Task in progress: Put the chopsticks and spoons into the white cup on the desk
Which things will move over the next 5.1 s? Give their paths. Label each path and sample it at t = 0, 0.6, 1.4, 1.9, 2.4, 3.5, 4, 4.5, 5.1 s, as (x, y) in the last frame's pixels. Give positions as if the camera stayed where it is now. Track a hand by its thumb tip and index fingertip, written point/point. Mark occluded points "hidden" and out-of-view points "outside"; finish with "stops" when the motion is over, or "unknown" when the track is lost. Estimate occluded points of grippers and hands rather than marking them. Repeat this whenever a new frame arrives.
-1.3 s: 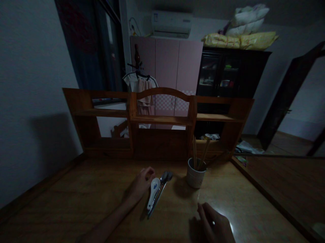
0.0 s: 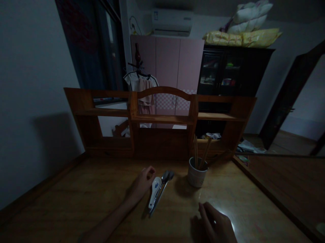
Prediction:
long metal spoon: (159, 190) (159, 190) (159, 190) (157, 195) (174, 147) (194, 156) (194, 157) (194, 158) (192, 159)
right hand: (200, 209)/(199, 217) (200, 208)/(200, 218) (177, 184)/(176, 187) (169, 173)/(166, 173) (192, 131)/(189, 132) (194, 148)/(191, 147) (195, 151)/(189, 149) (199, 153)/(190, 148) (193, 147)/(186, 144)

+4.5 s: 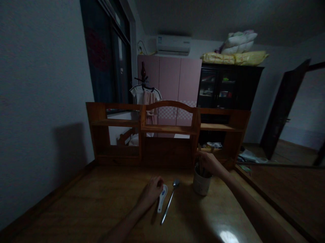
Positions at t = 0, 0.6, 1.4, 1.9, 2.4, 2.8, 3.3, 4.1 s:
long metal spoon: (170, 200) (170, 200) (167, 209) (189, 171) (218, 159) (207, 168) (201, 169) (200, 168)
right hand: (203, 160)/(195, 157) (199, 155)/(192, 153) (173, 184)/(175, 181) (199, 160)/(201, 153) (227, 148)/(227, 149) (210, 156)/(210, 158) (201, 163)/(203, 165) (204, 163)/(204, 162)

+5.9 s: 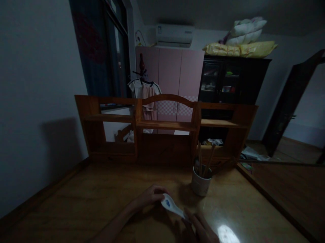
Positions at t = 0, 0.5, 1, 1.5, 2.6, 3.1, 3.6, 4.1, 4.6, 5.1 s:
left hand: (165, 199)/(170, 197) (169, 205)/(170, 199) (167, 195)/(171, 193) (164, 194)/(171, 192) (167, 189)/(171, 191) (168, 193)/(171, 192) (167, 191)/(170, 192) (168, 193)/(171, 192) (169, 199)/(171, 196) (168, 195)/(168, 195)

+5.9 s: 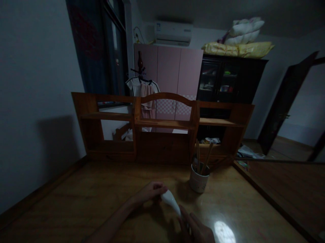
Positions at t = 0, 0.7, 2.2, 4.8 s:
white ceramic soup spoon: (172, 202) (172, 200) (173, 203) (164, 208)

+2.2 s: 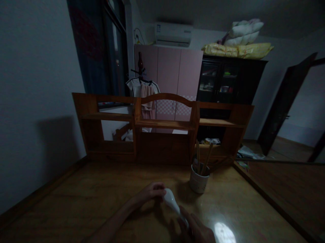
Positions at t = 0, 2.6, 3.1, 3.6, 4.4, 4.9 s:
white ceramic soup spoon: (173, 203) (164, 209) (164, 209) (164, 209) (163, 212) (205, 167)
left hand: (166, 192)/(165, 192) (165, 189)/(164, 196) (165, 189)/(164, 196) (165, 188)/(164, 197) (164, 189)/(165, 196) (163, 184)/(162, 192)

